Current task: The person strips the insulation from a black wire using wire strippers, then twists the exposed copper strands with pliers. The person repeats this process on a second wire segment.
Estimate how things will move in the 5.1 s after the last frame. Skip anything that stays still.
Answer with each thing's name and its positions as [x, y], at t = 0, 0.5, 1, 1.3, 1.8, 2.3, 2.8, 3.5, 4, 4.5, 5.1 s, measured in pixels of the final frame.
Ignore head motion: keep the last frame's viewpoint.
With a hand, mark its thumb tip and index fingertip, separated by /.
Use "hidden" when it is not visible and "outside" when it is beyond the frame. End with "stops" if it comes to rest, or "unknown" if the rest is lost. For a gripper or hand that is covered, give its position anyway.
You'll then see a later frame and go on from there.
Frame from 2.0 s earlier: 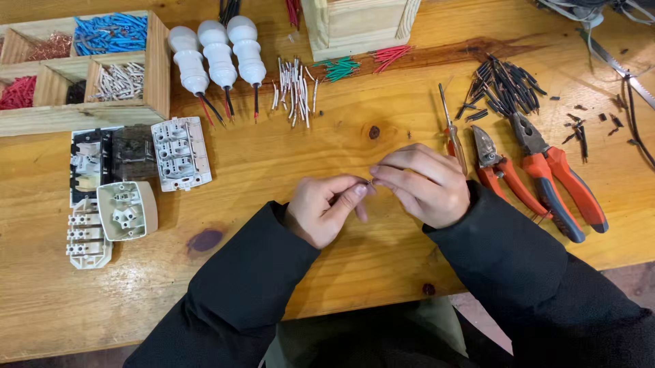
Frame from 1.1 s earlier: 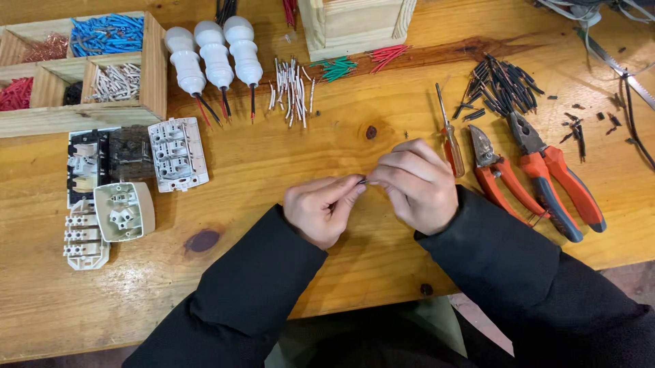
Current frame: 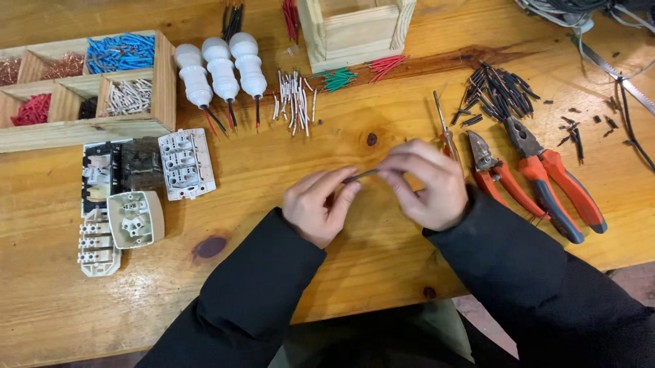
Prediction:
short black wire: [360, 176] [369, 177] [380, 173] [382, 174] [382, 175] [375, 173] [381, 167] [382, 180] [381, 171] [385, 176] [392, 166]
left hand: [358, 183]/[361, 170] [362, 184]/[368, 182] [360, 189]/[366, 181] [363, 192]/[368, 185] [371, 201]/[374, 193] [366, 191]/[368, 178] [360, 189]/[362, 179] [354, 188]/[353, 187] [354, 184]/[354, 181] [355, 186]/[360, 187] [360, 188]/[361, 182]
right hand: [379, 168]/[377, 170] [380, 173]/[376, 166] [382, 175]/[373, 168] [381, 175]/[368, 177] [377, 175]/[367, 180] [394, 159]/[385, 160] [394, 160]/[386, 157] [370, 186]/[368, 182] [381, 176]/[375, 172] [388, 170]/[381, 175] [387, 169]/[381, 170]

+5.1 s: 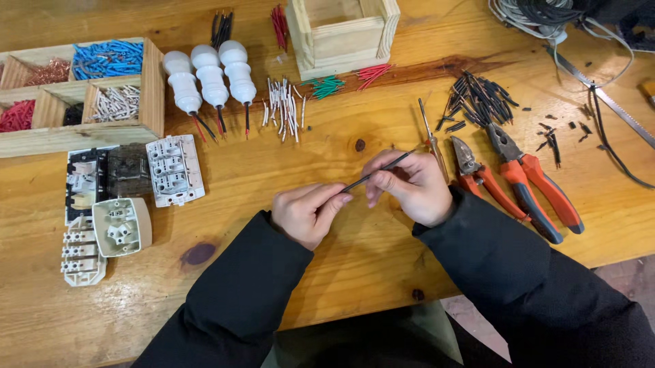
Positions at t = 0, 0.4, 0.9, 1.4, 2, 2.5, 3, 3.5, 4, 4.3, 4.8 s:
short black wire: [379, 171] [375, 175] [382, 169] [379, 169] [370, 164] [366, 166] [367, 166] [373, 166] stops
left hand: [348, 192]/[348, 187] [350, 193]/[345, 186] [350, 198]/[358, 188] [355, 204]/[362, 194] [361, 202]/[360, 192] [358, 200]/[358, 193] [357, 202]/[357, 194] [358, 203]/[358, 198] [359, 207]/[358, 200] [359, 203]/[357, 195] [356, 198]/[353, 191]
right hand: [374, 174]/[368, 175] [378, 172]/[371, 175] [385, 160]/[379, 165] [382, 160]/[377, 166] [370, 168]/[365, 165] [366, 169]/[362, 168] [360, 178]/[358, 170] [370, 168]/[363, 158] [375, 166]/[369, 155] [385, 155]/[376, 147] [381, 160]/[375, 147]

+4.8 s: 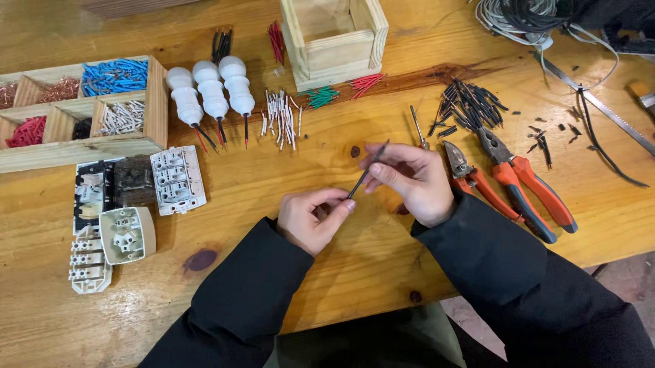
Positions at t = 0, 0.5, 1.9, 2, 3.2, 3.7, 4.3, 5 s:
short black wire: [366, 172] [350, 183] [528, 163] [556, 157] [524, 155] [518, 148] [522, 145] [443, 172]
orange and grey pliers: [515, 173] [515, 173] [607, 166] [611, 173] [530, 177] [528, 171] [575, 152] [547, 160]
left hand: [351, 203]/[348, 197] [354, 186]/[360, 180] [534, 166]/[543, 168] [557, 162]/[562, 164] [536, 155]/[533, 159] [531, 149]/[529, 153] [526, 147]/[532, 155] [447, 176]/[456, 176]
right hand: [373, 166]/[368, 153] [368, 168]/[365, 159] [583, 179]/[587, 182] [592, 189]/[596, 190] [526, 209]/[526, 189] [525, 197]/[523, 191] [573, 186]/[543, 166] [547, 188]/[548, 172]

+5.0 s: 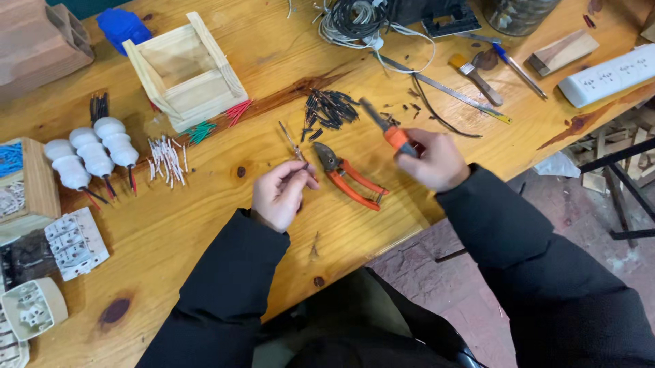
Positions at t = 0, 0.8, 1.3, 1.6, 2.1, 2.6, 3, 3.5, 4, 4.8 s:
short black wire: [302, 169] [259, 183] [223, 186] [201, 188] [180, 195] [186, 205] [183, 208] [192, 205] [194, 205] [201, 203]
orange and grey pliers: [395, 136] [378, 151] stops
orange-handled cutting shears: [342, 174] [308, 180] [282, 160] [155, 180] [97, 202] [123, 211] [125, 211] [131, 207] [137, 207] [125, 206]
left hand: [306, 171]/[315, 169] [260, 188]/[270, 178] [223, 192]/[235, 187] [200, 190]/[215, 184] [182, 192]/[192, 186] [193, 195]/[203, 195] [188, 195]/[198, 196] [198, 194]/[204, 194] [198, 197]/[210, 199] [207, 203]/[199, 196]
right hand: [397, 159]/[396, 146] [341, 191]/[352, 167] [330, 173]/[344, 133] [252, 187]/[253, 139] [226, 194]/[204, 168] [232, 205]/[214, 186] [231, 207]/[215, 188] [236, 207]/[216, 189] [243, 207]/[221, 188] [241, 195]/[225, 188]

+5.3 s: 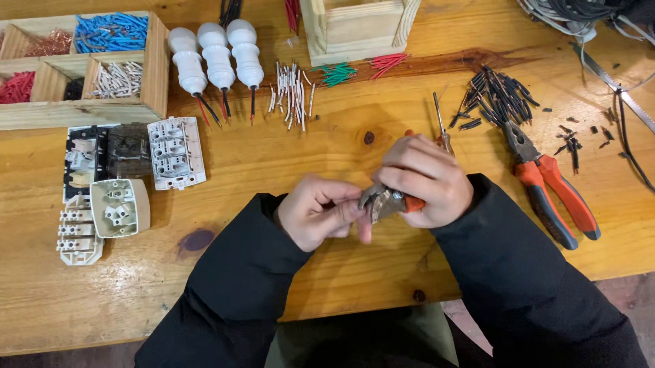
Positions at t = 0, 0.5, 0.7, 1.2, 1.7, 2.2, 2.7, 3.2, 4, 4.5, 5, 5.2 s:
short black wire: [360, 204] [350, 176] [350, 175] [361, 198] [356, 177] [351, 175] [350, 176] [357, 182] [358, 185] [351, 172] stops
orange-handled cutting shears: [397, 200] [387, 185] [386, 183] [397, 198] [389, 188] [382, 186] [383, 185] [392, 193] [393, 190] [386, 182] stops
left hand: [369, 201]/[378, 214] [355, 173]/[356, 162] [353, 175]/[353, 166] [367, 199]/[371, 220] [361, 182]/[360, 173] [357, 172]/[359, 165] [357, 173]/[359, 168] [358, 183]/[366, 195] [364, 188]/[362, 176] [352, 169]/[362, 173] stops
right hand: [387, 180]/[375, 181] [381, 177]/[372, 167] [384, 179]/[373, 164] [386, 180]/[374, 180] [382, 181]/[367, 163] [378, 187]/[365, 158] [381, 186]/[370, 162] [381, 181]/[373, 172] [376, 183]/[377, 171] [384, 173]/[372, 160] stops

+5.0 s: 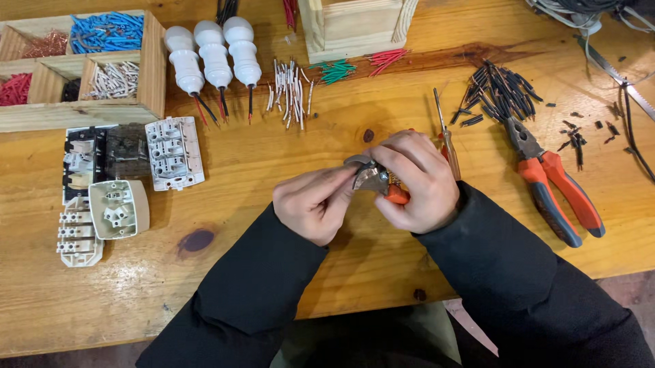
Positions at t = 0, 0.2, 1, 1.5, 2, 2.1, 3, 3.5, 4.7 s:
short black wire: [353, 175] [353, 175] hidden hidden [357, 176] [360, 179] [349, 175] [354, 176] [363, 188]
orange-handled cutting shears: [385, 183] [386, 183] [392, 187] [376, 177] [394, 183] [398, 186] [387, 183] [390, 183] [401, 188]
left hand: [353, 171]/[362, 166] [350, 173]/[362, 168] [366, 189]/[370, 179] [348, 169]/[357, 160] [354, 178]/[370, 194] [356, 182]/[370, 200] [351, 169]/[362, 166] [355, 175]/[366, 174] [370, 191]/[378, 195]
right hand: [380, 183]/[369, 156] [381, 185]/[372, 159] [382, 179]/[374, 171] [382, 172]/[369, 153] [391, 181]/[373, 166] [391, 185]/[374, 169] [383, 171]/[374, 163] [375, 177]/[372, 165] [379, 182]/[382, 171]

